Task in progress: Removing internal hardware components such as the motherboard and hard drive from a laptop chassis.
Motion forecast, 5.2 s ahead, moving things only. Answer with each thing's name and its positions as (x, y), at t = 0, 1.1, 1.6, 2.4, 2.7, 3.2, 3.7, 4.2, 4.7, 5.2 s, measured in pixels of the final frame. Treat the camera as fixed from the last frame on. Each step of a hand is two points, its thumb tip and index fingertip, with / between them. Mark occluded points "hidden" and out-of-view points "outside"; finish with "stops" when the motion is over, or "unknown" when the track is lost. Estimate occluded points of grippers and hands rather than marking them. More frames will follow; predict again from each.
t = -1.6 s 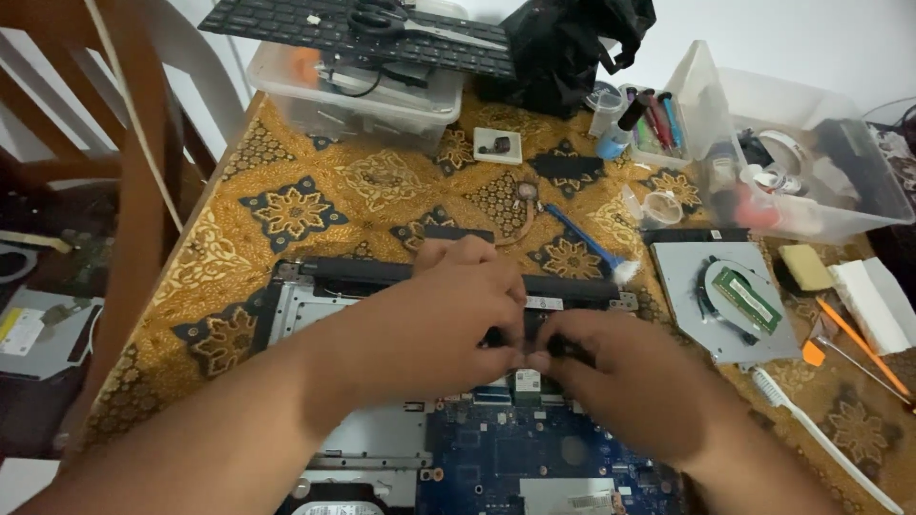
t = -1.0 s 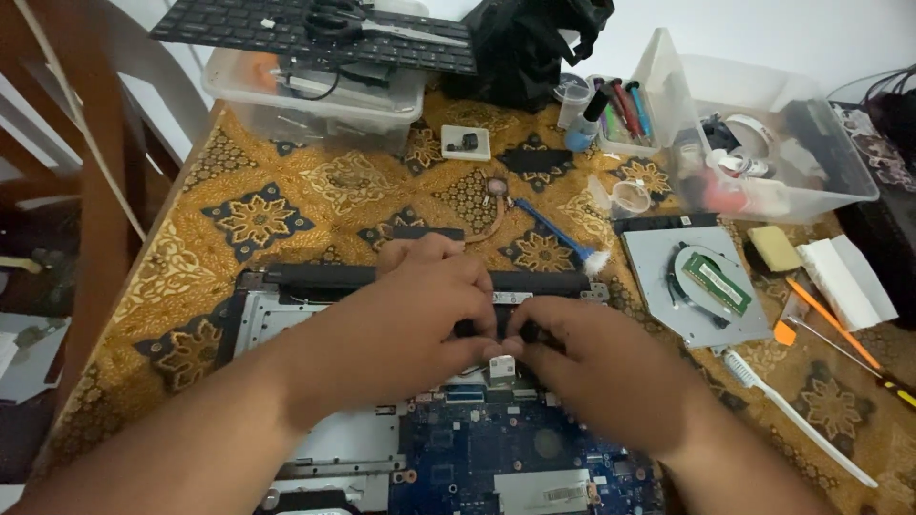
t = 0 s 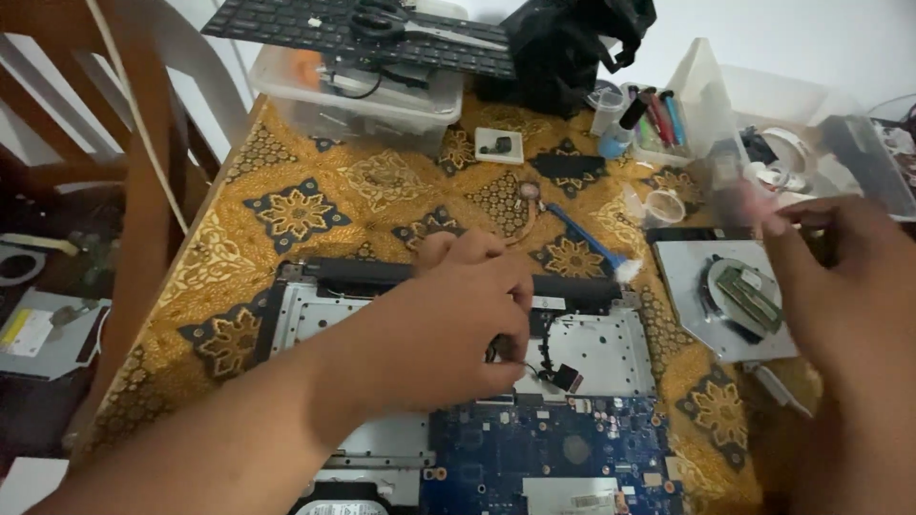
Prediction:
green precision screwdriver with black cap: hidden (604, 380) (656, 376) (655, 366) (663, 349) hidden hidden hidden hidden hidden
left hand: (521, 372)/(502, 384) (488, 345)/(462, 341) (489, 345)/(465, 351) (510, 357)/(487, 376) (530, 336)/(537, 325) (561, 331)/(555, 344) (580, 308)/(599, 334) (550, 270)/(570, 235) (465, 469)/(466, 415) outside/(415, 482)
right hand: (771, 217)/(780, 223) (627, 369)/(611, 367) (717, 391)/(683, 356) (695, 365)/(665, 349) (732, 337)/(678, 333) (649, 434)/(644, 405) (589, 372)/(566, 400) (687, 215)/(679, 201) (691, 475)/(696, 442) outside/(667, 381)

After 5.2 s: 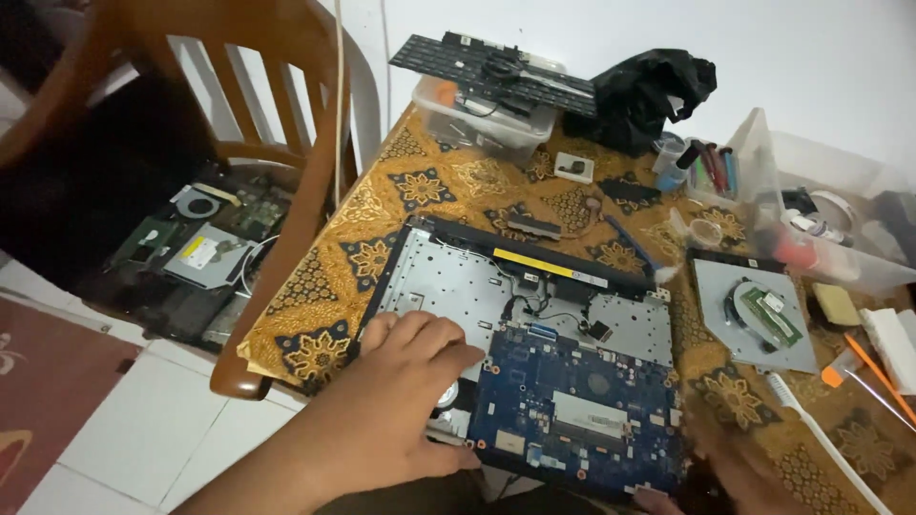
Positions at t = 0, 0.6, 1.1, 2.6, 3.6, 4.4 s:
green precision screwdriver with black cap: hidden hidden hidden (399, 316) (358, 317) hidden
left hand: (479, 462)/(481, 362) (439, 440)/(460, 356) (425, 455)/(453, 325) (336, 344)/(366, 348) (380, 340)/(387, 329) (376, 348)/(362, 336)
right hand: (657, 492)/(687, 381) (644, 488)/(681, 387) (745, 467)/(713, 440) (402, 314)/(406, 313) (350, 297)/(407, 322) (459, 319)/(424, 308)

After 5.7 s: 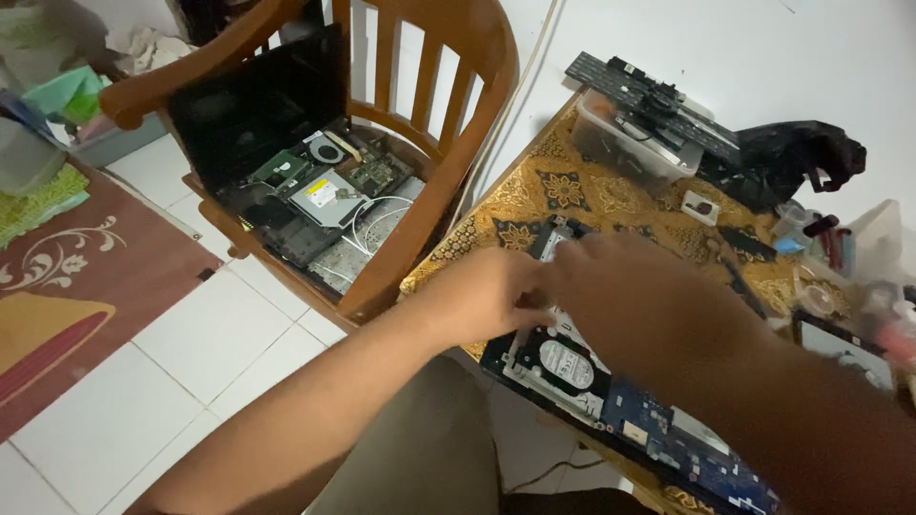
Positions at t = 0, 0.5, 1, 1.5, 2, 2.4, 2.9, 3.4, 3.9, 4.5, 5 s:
green precision screwdriver with black cap: hidden hidden hidden (552, 306) (548, 300) (548, 302) (548, 304) hidden hidden (589, 382) (652, 459)
left hand: (552, 323)/(542, 306) (535, 302)/(523, 307) (546, 323)/(537, 315) (537, 319)/(528, 317) (534, 319)/(528, 314) (518, 312)/(511, 308) (529, 311)/(526, 309) (534, 313)/(524, 311) (535, 316)/(524, 314) (533, 314)/(513, 315) (533, 312)/(513, 319)
right hand: (588, 306)/(561, 296) (608, 297)/(540, 277) (613, 307)/(587, 297) (602, 318)/(589, 316) (586, 295)/(578, 288) (571, 314)/(554, 314) (597, 309)/(599, 321) (593, 313)/(588, 306) (592, 317)/(591, 305) (620, 423)/(612, 389) (670, 483)/(668, 461)

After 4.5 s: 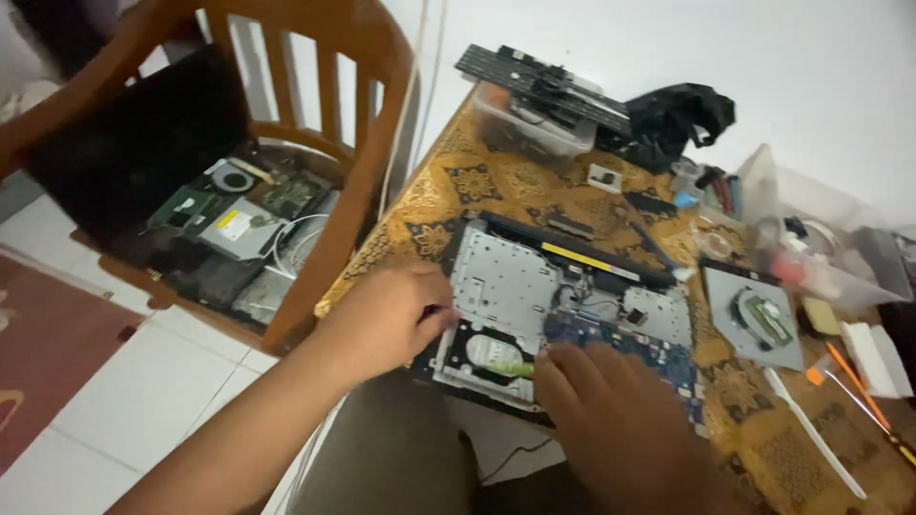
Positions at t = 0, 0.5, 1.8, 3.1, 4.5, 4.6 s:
green precision screwdriver with black cap: (518, 369) (592, 427) (649, 406) (606, 344) (477, 334) (478, 334)
left hand: (454, 313)/(436, 319) (456, 311)/(438, 322) (653, 349)/(650, 380) (426, 386)/(427, 358) (419, 387)/(429, 366) (421, 388)/(428, 367)
right hand: (552, 402)/(538, 371) (611, 446)/(606, 425) (645, 396)/(634, 374) (605, 351)/(612, 344) (474, 333)/(482, 307) (476, 334)/(481, 309)

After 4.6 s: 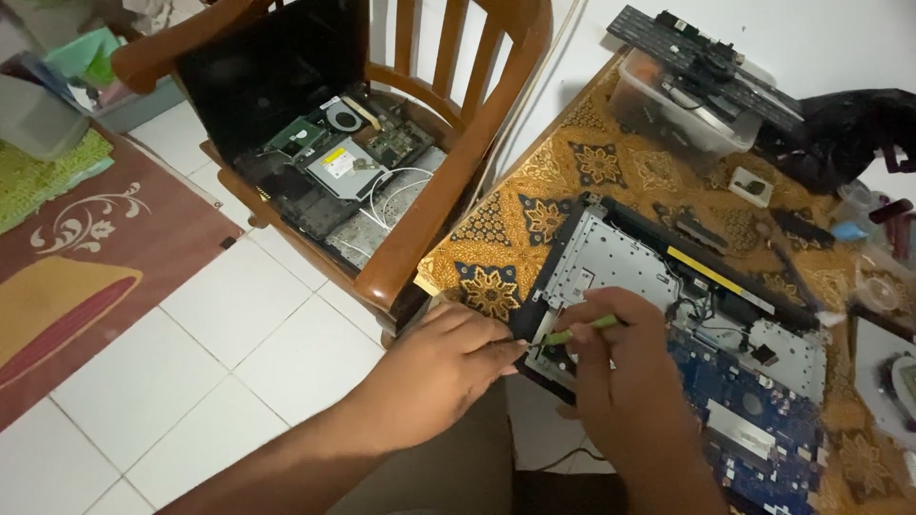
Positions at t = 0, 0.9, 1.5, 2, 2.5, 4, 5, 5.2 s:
green precision screwdriver with black cap: (581, 329) (546, 332) (557, 328) (554, 336) (551, 335) (579, 331) (659, 398) (689, 425)
left hand: (513, 370)/(523, 351) (571, 346)/(535, 345) (557, 346)/(580, 347) (576, 371)/(598, 360) (567, 363)/(582, 340) (533, 353)/(532, 352) (652, 372)/(652, 389) (686, 387)/(688, 396)
right hand: (582, 329)/(587, 303) (579, 335)/(539, 321) (584, 330)/(596, 359) (601, 344)/(560, 333) (563, 320)/(542, 299) (577, 335)/(601, 308) (627, 390)/(634, 365) (685, 414)/(670, 379)

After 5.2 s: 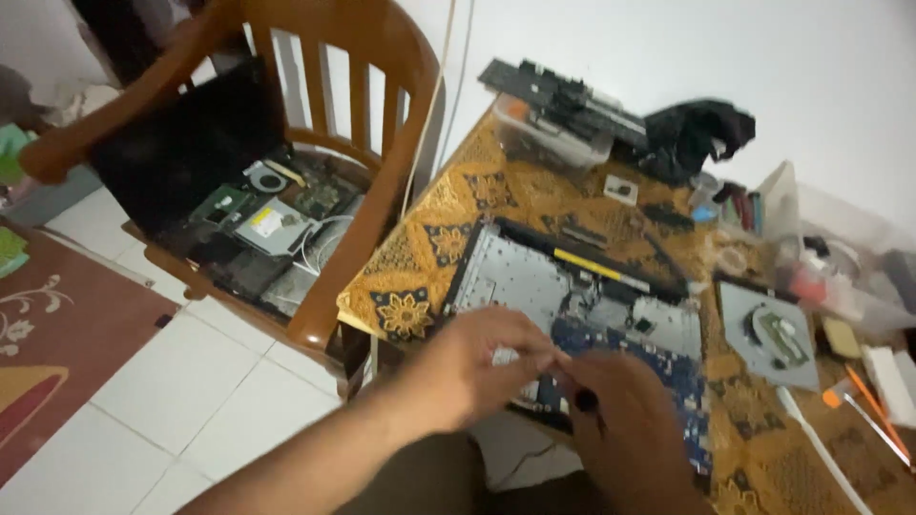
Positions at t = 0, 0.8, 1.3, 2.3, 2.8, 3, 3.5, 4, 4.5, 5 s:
green precision screwdriver with black cap: (581, 395) (764, 263) (814, 273) (788, 260) (777, 255) (767, 250) (669, 328) (599, 324) (588, 324) (577, 334)
left hand: (550, 356)/(561, 366) (540, 413)/(562, 355) (544, 404)/(547, 334) (542, 401)/(544, 345) (543, 402)/(543, 341) (539, 403)/(542, 343) (542, 400)/(540, 340) (541, 401)/(537, 345) stops
right hand: (577, 387)/(561, 359) (756, 269)/(753, 254) (810, 284)/(790, 255) (721, 288)/(714, 272) (768, 251)/(769, 263) (762, 263)/(743, 267) (633, 347)/(626, 341) (594, 320)/(600, 325) (576, 328)/(573, 329) (570, 338)/(552, 346)

